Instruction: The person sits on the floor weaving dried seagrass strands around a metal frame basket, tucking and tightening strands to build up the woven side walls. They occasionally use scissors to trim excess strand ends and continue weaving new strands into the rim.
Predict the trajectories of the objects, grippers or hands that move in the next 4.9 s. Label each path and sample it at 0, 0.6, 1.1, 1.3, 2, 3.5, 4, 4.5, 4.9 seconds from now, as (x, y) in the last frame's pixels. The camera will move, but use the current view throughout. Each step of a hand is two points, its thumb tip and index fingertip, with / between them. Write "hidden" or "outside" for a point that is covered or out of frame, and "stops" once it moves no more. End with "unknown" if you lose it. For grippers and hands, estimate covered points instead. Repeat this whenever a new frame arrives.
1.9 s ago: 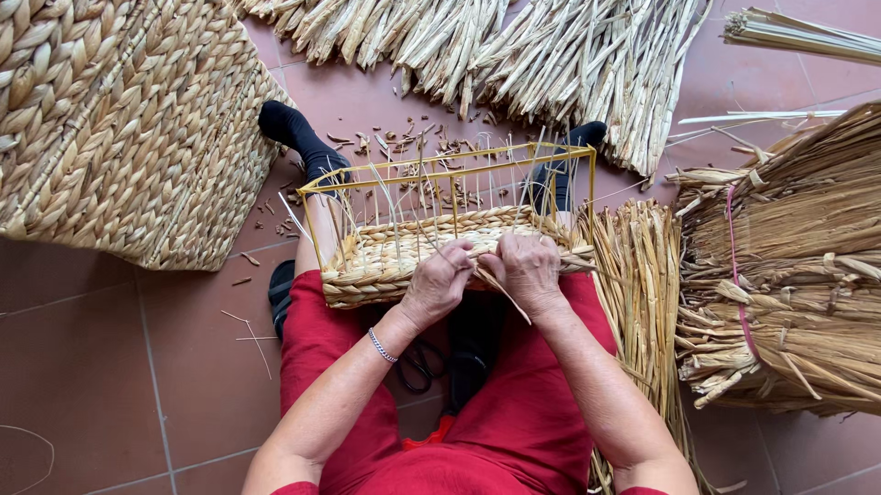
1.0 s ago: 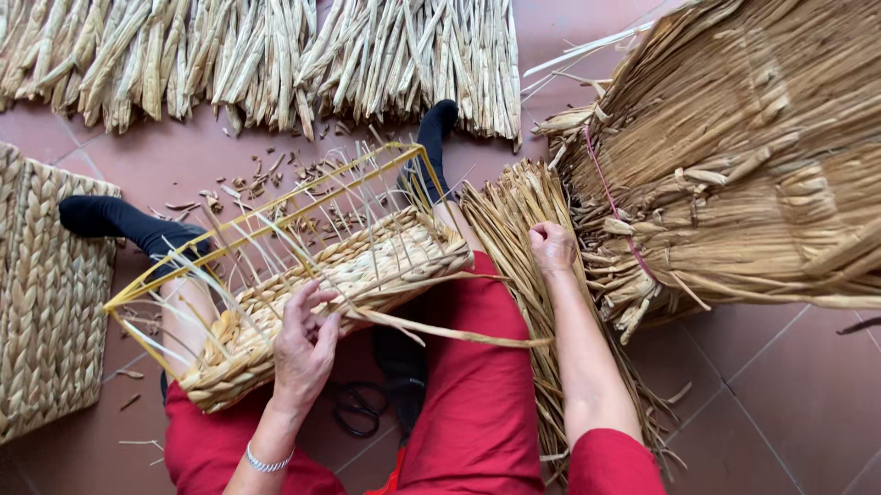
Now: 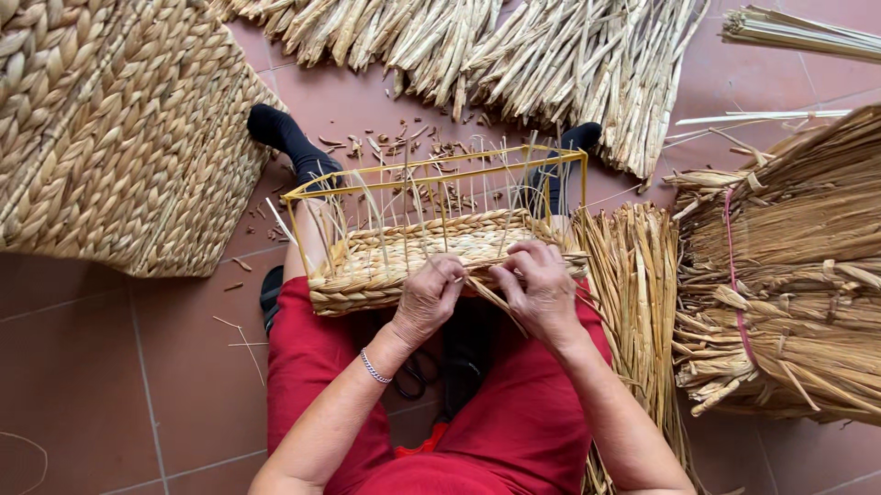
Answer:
seagrass basket with yellow metal frame: (438, 237) (440, 239) (438, 240) (438, 239) (436, 239) (433, 241) (425, 252) (426, 244) (435, 242)
dried seagrass strand: (507, 302) (495, 304) (509, 303) (531, 290) hidden hidden hidden hidden hidden
dried seagrass strand: hidden hidden hidden hidden hidden hidden hidden (660, 260) (653, 231)
left hand: (459, 275)/(458, 273) (467, 263)/(462, 254) (468, 262)/(481, 247) (478, 263)/(492, 254) (508, 282)/(495, 270) (487, 256)/(476, 216) (483, 268)/(480, 240) (480, 273)/(478, 246) (486, 266)/(481, 250)
right hand: (497, 269)/(507, 267) (478, 271)/(492, 266) (501, 311)/(511, 292) (521, 292)/(528, 283) (527, 263)/(537, 265) (538, 273)/(554, 274) (625, 279)/(631, 283) (640, 241)/(652, 240) (656, 221)/(650, 210)

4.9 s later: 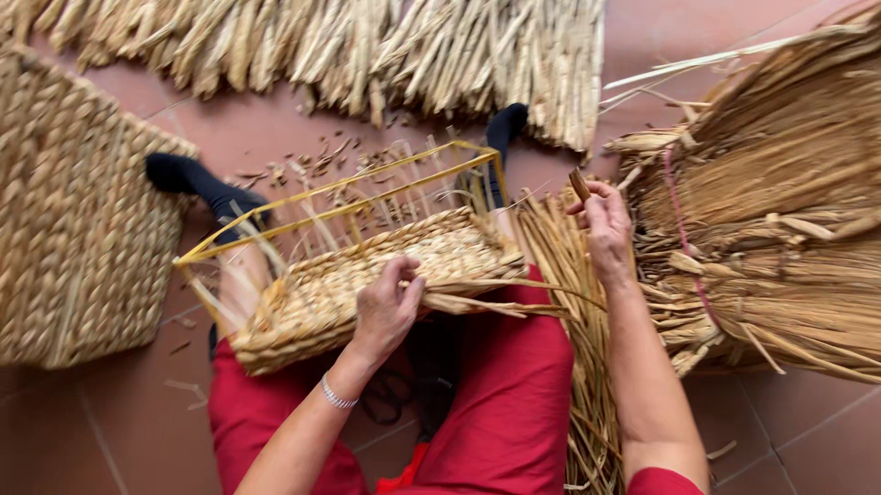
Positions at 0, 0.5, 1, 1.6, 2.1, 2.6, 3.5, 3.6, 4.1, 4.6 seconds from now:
dried seagrass strand: (588, 206) (518, 276) (527, 273) (524, 268) (562, 264) hidden hidden hidden hidden hidden
left hand: (421, 278)/(412, 262) (419, 302)/(417, 299) (424, 272)/(418, 266) (436, 261)/(446, 249) (433, 296)/(451, 259) (457, 279)/(450, 267) (443, 263)/(437, 256) (443, 257)/(437, 250) (436, 264)/(443, 249) (448, 279)/(462, 256)
right hand: (590, 196)/(581, 185) (436, 287)/(446, 279) (441, 287)/(439, 278) (476, 311)/(478, 296) (481, 273)/(469, 260) (483, 265)/(484, 256) (467, 273)/(496, 274) (481, 267)/(500, 269) (507, 308)/(516, 280) (518, 272)/(513, 267)

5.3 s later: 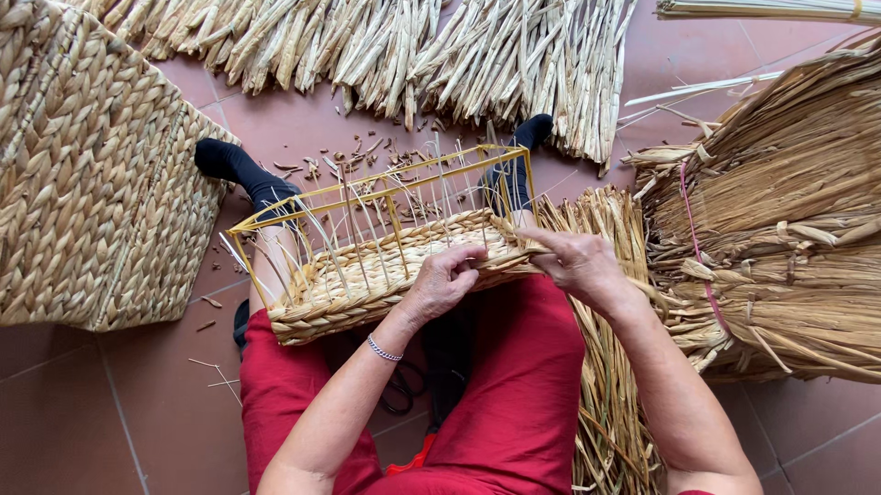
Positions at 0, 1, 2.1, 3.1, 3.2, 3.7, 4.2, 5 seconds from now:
seagrass basket with yellow metal frame: (392, 250) (392, 251) (389, 252) (397, 248) (398, 242) (402, 230) (393, 240) (388, 248)
left hand: (475, 271)/(484, 252) (488, 274)/(482, 270) (482, 252)/(465, 211) (503, 281)/(508, 238) (515, 270)/(518, 232) (521, 256)/(518, 232) (495, 269)/(501, 261) (504, 247)/(485, 206)
right hand: (536, 261)/(519, 232) (499, 258)/(523, 237) (522, 294)/(536, 262) (527, 270)/(522, 257) (530, 267)/(517, 246) (530, 245)/(539, 240) (509, 241)/(533, 243) (546, 274)/(559, 264)

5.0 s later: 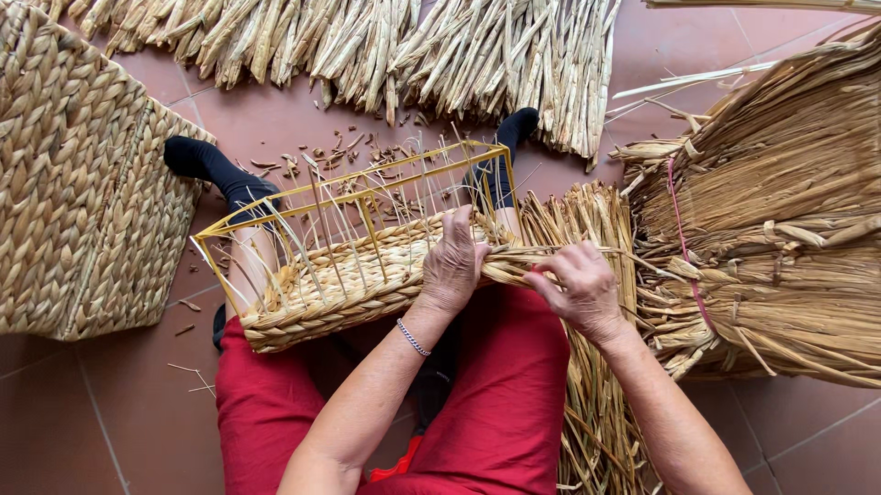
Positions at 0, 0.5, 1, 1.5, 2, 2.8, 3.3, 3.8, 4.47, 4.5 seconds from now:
seagrass basket with yellow metal frame: (365, 250) (363, 252) (365, 254) (364, 253) (365, 254) (375, 248) (369, 213) (358, 210) stops
left hand: (487, 246)/(466, 206) (490, 248)/(493, 238) (509, 271)/(514, 253) (496, 230)/(501, 227) (500, 251)/(498, 245) (252, 349)/(202, 334) (254, 270)/(217, 253) (239, 243)/(208, 234) (231, 243)/(211, 234) (232, 242)/(210, 233)
right hand: (529, 274)/(542, 265) (543, 298)/(548, 283) (519, 229)/(518, 222) (550, 235)/(551, 230) (509, 250)/(532, 247) (536, 296)/(550, 264) (507, 212)/(511, 216) (529, 214)/(521, 210) (421, 355)/(431, 347) (417, 358)/(426, 350)

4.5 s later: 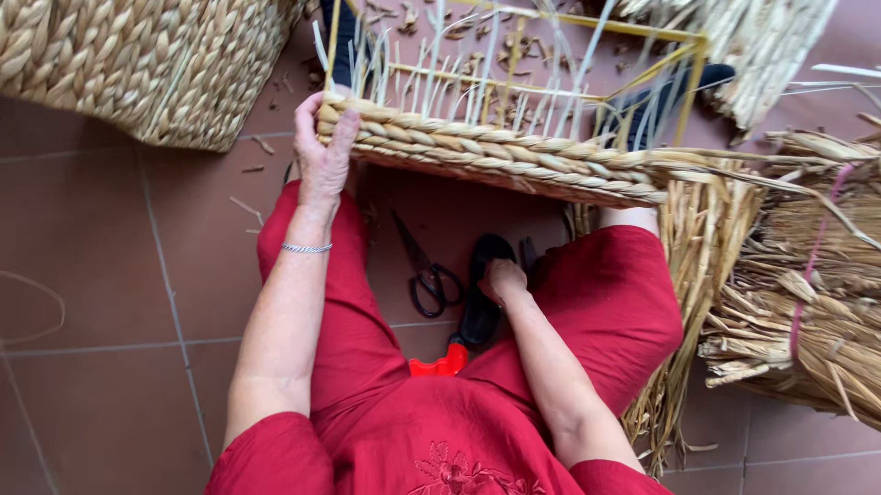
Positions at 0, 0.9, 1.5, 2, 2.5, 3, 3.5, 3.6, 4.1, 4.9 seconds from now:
large metal scissors with loop handles: (531, 260) (531, 264) (507, 237) (501, 248) (548, 278) (604, 239) (555, 204) (553, 201) (555, 201) (566, 240)
left hand: (358, 104)/(329, 82) (354, 129)/(327, 104) (432, 214)/(427, 195) (490, 259)/(496, 250) (537, 273)/(541, 258) (518, 195)/(522, 205) (508, 198)/(510, 209) (508, 198)/(510, 210) (501, 194)/(504, 207) (484, 206)/(485, 217)
right hand: (476, 281)/(485, 276) (522, 252)/(546, 239) (502, 245)/(504, 229) (501, 274)/(517, 252) (533, 284)/(562, 236) (566, 240)/(601, 210) (530, 210)/(536, 178) (528, 209)/(533, 176) (527, 212)/(537, 173) (540, 258)/(556, 206)

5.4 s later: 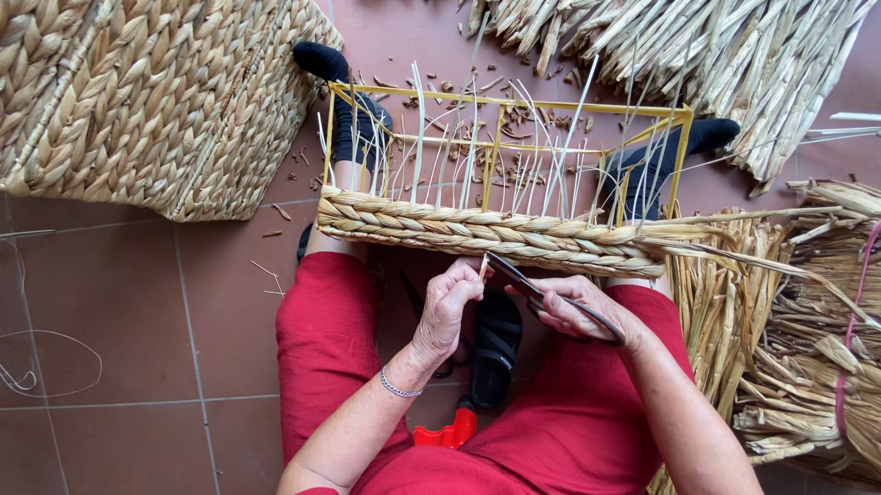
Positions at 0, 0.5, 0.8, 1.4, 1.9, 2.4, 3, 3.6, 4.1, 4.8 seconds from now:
seagrass basket with yellow metal frame: (496, 193) (496, 192) (500, 192) (487, 226) (481, 261) (478, 261) (484, 263) (494, 258) (484, 265) (465, 257)
large metal scissors with loop handles: (542, 297) (535, 292) (530, 296) (627, 359) (575, 441) (560, 423) (555, 411) (565, 410) (717, 486) hidden
left hand: (479, 285)/(477, 297) (477, 289)/(474, 301) (484, 299)/(482, 305) (463, 292)/(462, 258) (516, 338)/(519, 327) (564, 322)/(561, 319) (558, 321)/(561, 319) (560, 340)/(558, 333) (554, 376)/(565, 366) (610, 309)/(602, 310)
right hand: (547, 296)/(510, 291) (542, 292)/(503, 290) (526, 310)/(503, 296) (598, 360)/(617, 307) (616, 447)/(548, 404) (601, 404)/(530, 388) (603, 390)/(520, 378) (606, 394)/(537, 380) (694, 463)/(724, 457) (571, 429)/(571, 416)

